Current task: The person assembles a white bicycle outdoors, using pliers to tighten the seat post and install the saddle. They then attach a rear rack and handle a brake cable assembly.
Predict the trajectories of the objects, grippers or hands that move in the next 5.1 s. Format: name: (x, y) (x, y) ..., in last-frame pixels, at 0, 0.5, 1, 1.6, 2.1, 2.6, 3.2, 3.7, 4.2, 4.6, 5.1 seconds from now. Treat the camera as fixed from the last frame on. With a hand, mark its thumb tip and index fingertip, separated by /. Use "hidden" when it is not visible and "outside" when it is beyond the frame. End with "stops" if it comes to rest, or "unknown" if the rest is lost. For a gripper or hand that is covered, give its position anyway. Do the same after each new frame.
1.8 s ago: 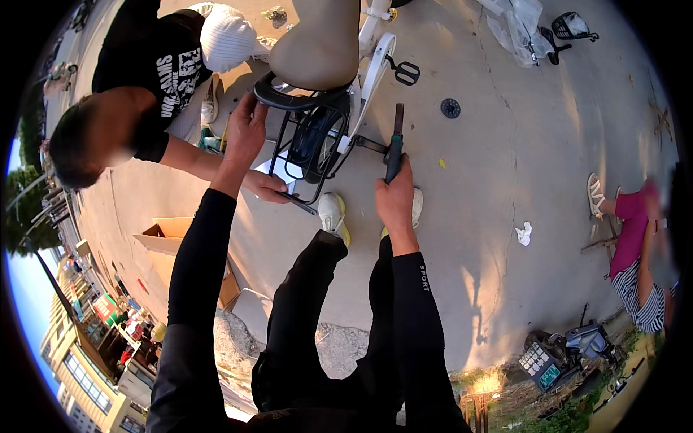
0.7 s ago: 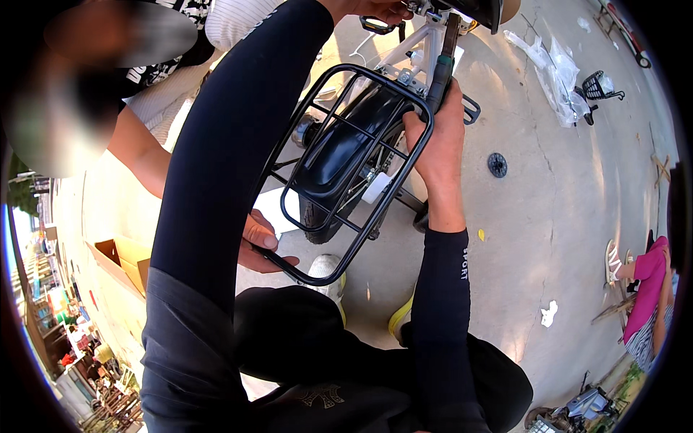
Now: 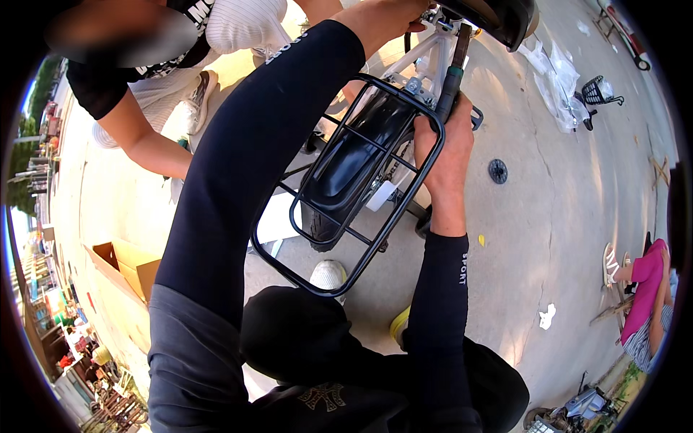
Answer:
green-handled pliers: (454, 76) (450, 74) (446, 73) (454, 79) (451, 77) (439, 79) (439, 80) (430, 78) (436, 79) stops
left hand: (421, 9)/(422, 13) (431, 9)/(433, 11) (388, 12)/(393, 13) outside/(412, 8) (429, 1)/outside (394, 14)/outside (397, 25)/outside (358, 20)/outside (396, 2)/outside (395, 47)/outside (412, 16)/outside
right hand: (427, 116)/(452, 93) (416, 119)/(458, 93) (409, 115)/(449, 89) (427, 115)/(452, 90) (419, 115)/(447, 93) (407, 117)/(445, 92) (406, 118)/(445, 92) (402, 120)/(446, 92) (407, 121)/(446, 93) stops

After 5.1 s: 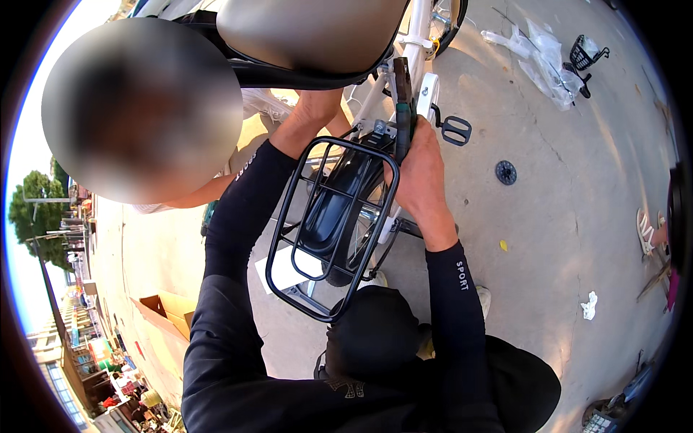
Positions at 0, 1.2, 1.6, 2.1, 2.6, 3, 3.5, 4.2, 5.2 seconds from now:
green-handled pliers: (404, 108) (407, 111) (408, 117) (406, 117) (406, 118) (405, 117) (399, 108) (407, 106) (440, 97)
left hand: (359, 59)/(354, 30) (386, 18)/(403, 12) (391, 21)/(399, 7) (317, 39)/(330, 26) (326, 52)/(341, 38) (373, 104)/(369, 72) (348, 60)/(346, 35) (346, 13)/outside (325, 30)/(333, 11)
right hand: (389, 154)/(419, 114) (392, 158)/(418, 119) (394, 157)/(420, 119) (392, 156)/(421, 119) (393, 160)/(423, 120) (392, 158)/(422, 120) (385, 159)/(416, 118) (394, 155)/(415, 123) (439, 144)/(464, 99)

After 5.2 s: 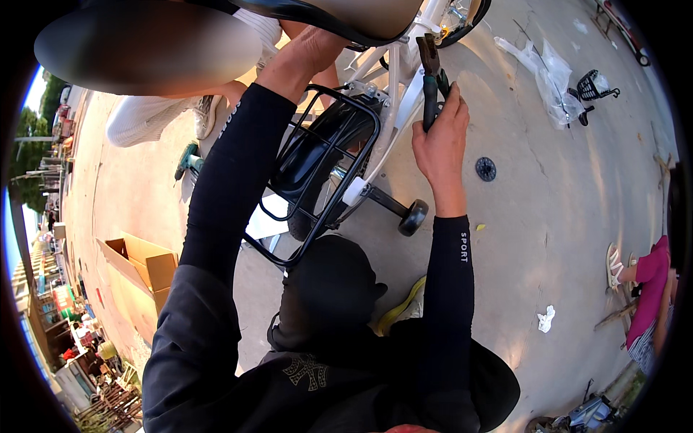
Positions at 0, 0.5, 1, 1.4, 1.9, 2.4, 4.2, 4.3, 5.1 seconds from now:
green-handled pliers: (432, 78) (433, 59) (442, 59) (425, 73) (415, 75) (420, 75) (393, 79) (397, 77) (396, 87)
right hand: (421, 121)/(456, 85) (449, 88)/(461, 45) (468, 88)/(468, 42) (425, 111)/(441, 69) (405, 123)/(431, 78) (411, 110)/(430, 72) (380, 125)/(415, 83) (388, 119)/(421, 76) (378, 134)/(407, 105)

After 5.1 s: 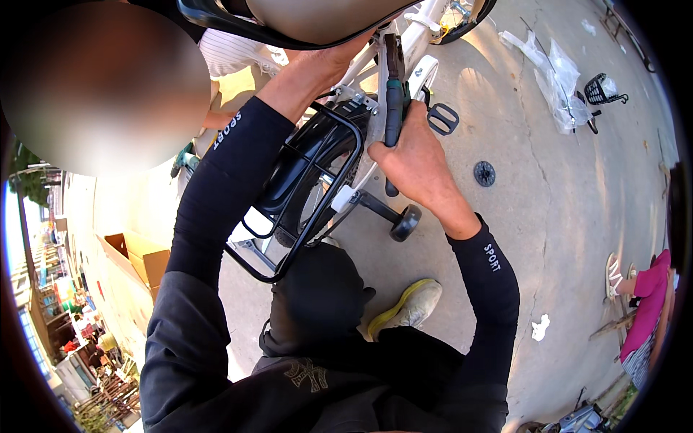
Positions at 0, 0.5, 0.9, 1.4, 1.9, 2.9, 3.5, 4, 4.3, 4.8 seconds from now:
green-handled pliers: (395, 93) (422, 45) (404, 69) (399, 83) (395, 97) (395, 100) (458, 216) (451, 231) stops
tan bicycle saddle with post: (314, 19) (314, 19) (314, 19) (314, 19) (314, 19) (314, 19) (314, 19) (314, 19) (314, 19) (283, 8)
left hand: (378, 29)/outside (369, 21)/(371, 0) (368, 26)/(370, 3) (376, 19)/outside (386, 7)/outside (390, 1)/outside outside outside (375, 12)/outside (368, 7)/outside
right hand: (374, 145)/(407, 112) (432, 60)/(441, 21) (404, 101)/(420, 64) (390, 130)/(414, 102) (382, 138)/(394, 134) (386, 142)/(409, 116) (452, 191)/(478, 176) outside outside outside

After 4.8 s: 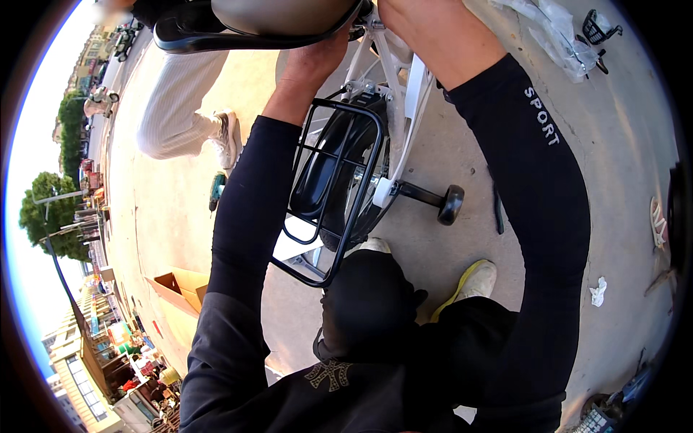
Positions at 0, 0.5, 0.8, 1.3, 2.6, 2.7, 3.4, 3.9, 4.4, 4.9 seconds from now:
tan bicycle saddle with post: (276, 19) (282, 10) (290, 1) outside outside outside outside outside hidden outside
left hand: (356, 3)/outside (350, 10)/outside (334, 22)/(334, 3) (390, 49)/(385, 30) (405, 16)/outside (398, 13)/outside (380, 26)/(374, 9) (379, 25)/(372, 8) (394, 27)/(378, 3) (387, 19)/(384, 1)
right hand: outside outside (309, 23)/outside (327, 14)/outside outside outside outside outside outside outside

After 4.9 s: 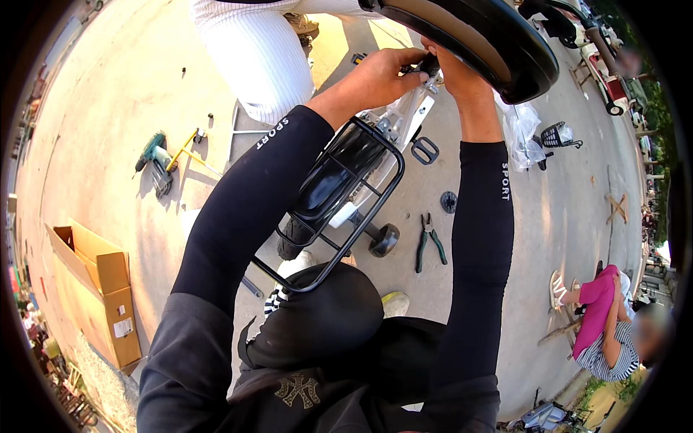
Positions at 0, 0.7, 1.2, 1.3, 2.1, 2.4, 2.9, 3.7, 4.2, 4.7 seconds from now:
tan bicycle saddle with post: (482, 39) (461, 43) (457, 42) (457, 45) (492, 50) (500, 53) (446, 47) (444, 46) (464, 53) (476, 59)
left hand: (424, 79)/(426, 62) (425, 78)/(427, 68) (425, 83)/(428, 69) (424, 82)/(429, 67) (402, 77)/(410, 65) (423, 74)/(422, 56) (427, 81)/(429, 70) (425, 83)/(426, 71) (420, 79)/(423, 62) (399, 74)/(413, 61)
right hand: (420, 35)/(420, 29) (420, 37)/(419, 29) (415, 49)/(415, 39) (415, 48)/(417, 38) (431, 44)/(425, 55) (428, 45)/(424, 53) (430, 39)/(427, 40) (416, 56)/(419, 51) (424, 51)/(426, 50) (435, 53)/(440, 43)

